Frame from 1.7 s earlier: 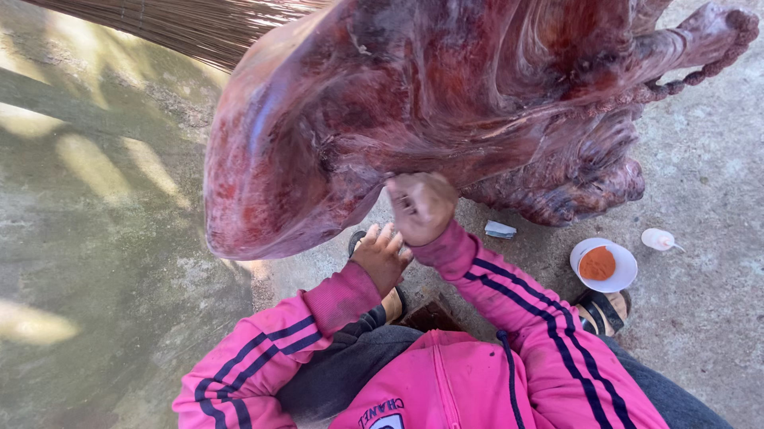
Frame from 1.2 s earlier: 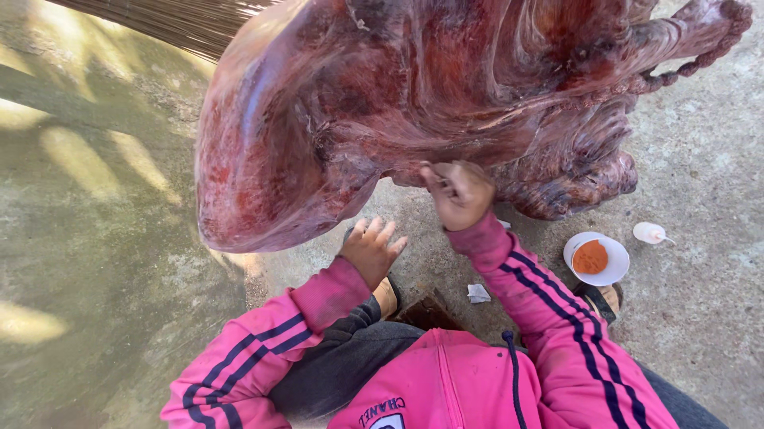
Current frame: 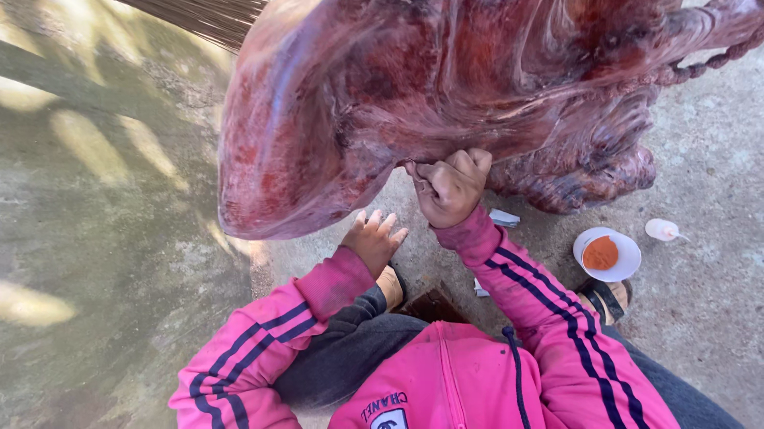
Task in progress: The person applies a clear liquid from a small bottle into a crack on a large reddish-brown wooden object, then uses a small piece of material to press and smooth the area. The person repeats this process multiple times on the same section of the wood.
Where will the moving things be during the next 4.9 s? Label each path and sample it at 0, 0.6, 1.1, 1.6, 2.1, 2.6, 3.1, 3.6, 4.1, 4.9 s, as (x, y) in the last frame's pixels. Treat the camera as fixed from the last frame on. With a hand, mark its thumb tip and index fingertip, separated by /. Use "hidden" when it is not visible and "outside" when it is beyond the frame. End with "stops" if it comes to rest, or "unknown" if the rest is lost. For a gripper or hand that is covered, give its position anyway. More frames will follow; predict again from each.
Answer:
folded reddish-brown sandpaper piece: (420, 179) (441, 191) (471, 183) (438, 166) (393, 162) (381, 147) (387, 149) (386, 156) (379, 171) (380, 137)
left hand: (392, 244)/(406, 230) (388, 241)/(404, 226) (399, 203)/(407, 162) (383, 216)/(403, 179) (336, 209)/(338, 206) (309, 192)/(230, 154) (310, 192)/(228, 153) (310, 189)/(229, 150) (307, 191)/(223, 152) (307, 193)/(224, 153)
right hand: (413, 175)/(426, 181) (434, 180)/(445, 188) (455, 174)/(470, 179) (423, 154)/(440, 157) (363, 151)/(380, 152) (359, 143)/(374, 142) (360, 140)/(372, 129) (357, 146)/(366, 140) (349, 138)/(363, 140) (354, 139)/(369, 144)

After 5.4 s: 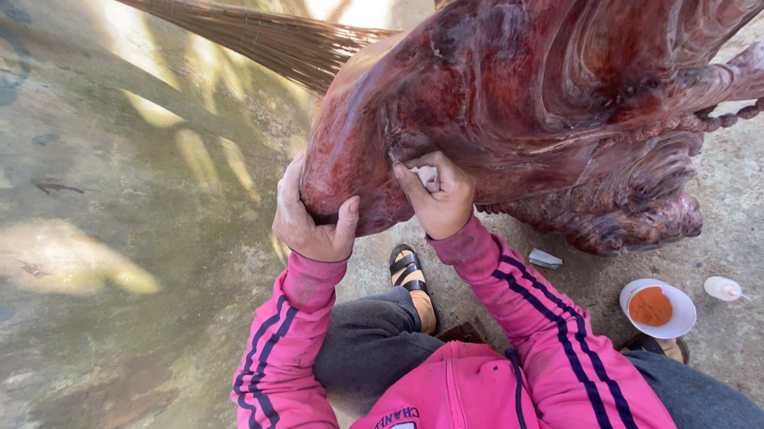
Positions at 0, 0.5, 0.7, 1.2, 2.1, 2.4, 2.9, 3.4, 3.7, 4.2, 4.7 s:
folded reddish-brown sandpaper piece: (424, 176) (419, 156) (421, 174) (419, 158) (433, 171) (418, 168) (434, 173) (466, 200) (483, 214) (441, 179) (418, 171)
right hand: (396, 158)/(407, 160) (396, 155)/(409, 158) (395, 151)/(406, 153) (396, 155)/(409, 157) (404, 159)/(413, 157) (392, 154)/(405, 157) (408, 170)/(413, 154) (449, 223)/(431, 188) (464, 213)/(476, 206) (424, 174)/(434, 169) (416, 167)/(417, 157)

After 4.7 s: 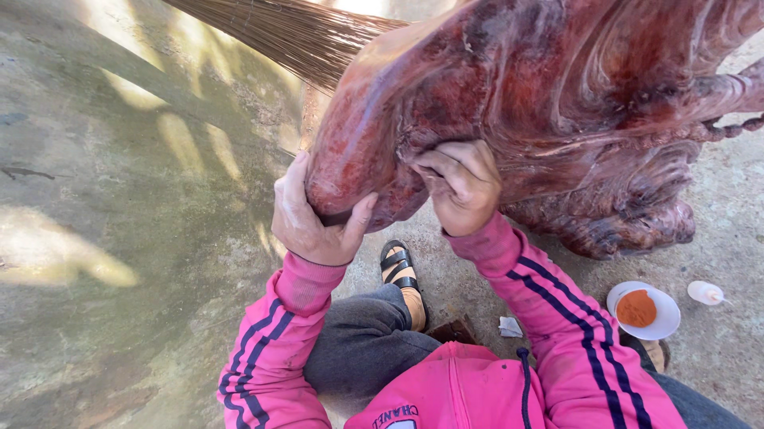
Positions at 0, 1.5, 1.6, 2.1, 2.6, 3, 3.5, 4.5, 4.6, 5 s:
folded reddish-brown sandpaper piece: (426, 174) (425, 185) (413, 196) (420, 191) (442, 186) (430, 181) (425, 179) (425, 179) (443, 186) (432, 187)
right hand: (424, 169)/(426, 159) (419, 171)/(420, 167) (418, 173)/(418, 172) (443, 190)/(424, 169) (440, 192)/(420, 169) (431, 191)/(414, 167) (428, 189)/(408, 165) (439, 186)/(412, 167) (444, 185)/(415, 166) (427, 190)/(403, 164)

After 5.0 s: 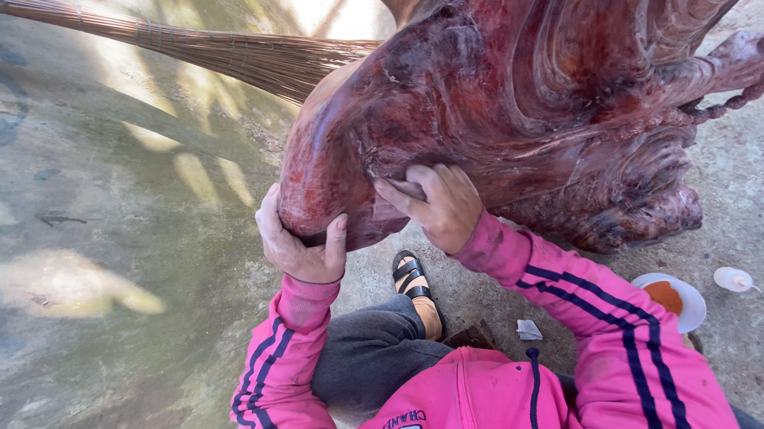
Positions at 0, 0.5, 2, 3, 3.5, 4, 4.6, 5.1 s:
folded reddish-brown sandpaper piece: (393, 201) (392, 211) (516, 289) stops
left hand: (345, 214)/(272, 188) (345, 215)/(269, 191) (315, 215)/(240, 206) (345, 206)/(271, 188) (345, 206)/(277, 186) (348, 206)/(280, 187) (349, 205)/(282, 181) (354, 209)/(282, 186)
right hand: (401, 202)/(371, 182) (404, 216)/(380, 196) (597, 264)/(608, 268) (635, 304)/(639, 305) (639, 302)/(643, 303) (635, 299)/(641, 300) (450, 217)/(451, 215) (381, 165)/(377, 160)

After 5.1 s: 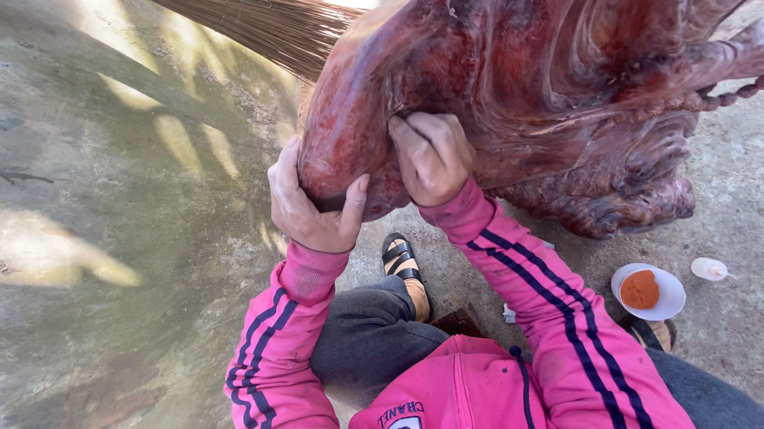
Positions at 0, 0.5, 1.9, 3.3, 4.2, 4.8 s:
small plastic glue bottle with thin nozzle: (709, 269) (709, 269) (709, 269) (715, 283) (539, 187) (483, 151)
left hand: (364, 176)/(291, 142) (366, 178)/(290, 142) (364, 179)/(289, 144) (342, 174)/(260, 148) (339, 177)/(263, 142) (344, 179)/(266, 145)
right hand: (395, 131)/(393, 123) (411, 155)/(393, 124) (423, 167)/(394, 138) (684, 278)/(707, 250) (513, 210)/(541, 156) (453, 173)/(481, 114)

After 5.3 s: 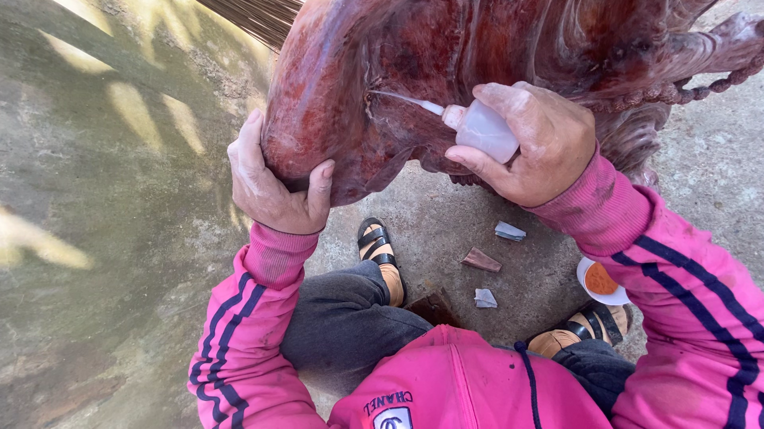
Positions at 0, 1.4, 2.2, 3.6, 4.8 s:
small plastic glue bottle with thin nozzle: (482, 130) (478, 137) (476, 141) (471, 142) (516, 207)
left hand: (335, 157)/(249, 113) (337, 158)/(250, 113) (336, 157)/(250, 115) (336, 158)/(252, 115) (407, 213)/(423, 196)
right hand: (449, 155)/(485, 91) (442, 162)/(477, 98) (442, 166)/(476, 99) (439, 164)/(471, 99) (520, 198)/(495, 203)

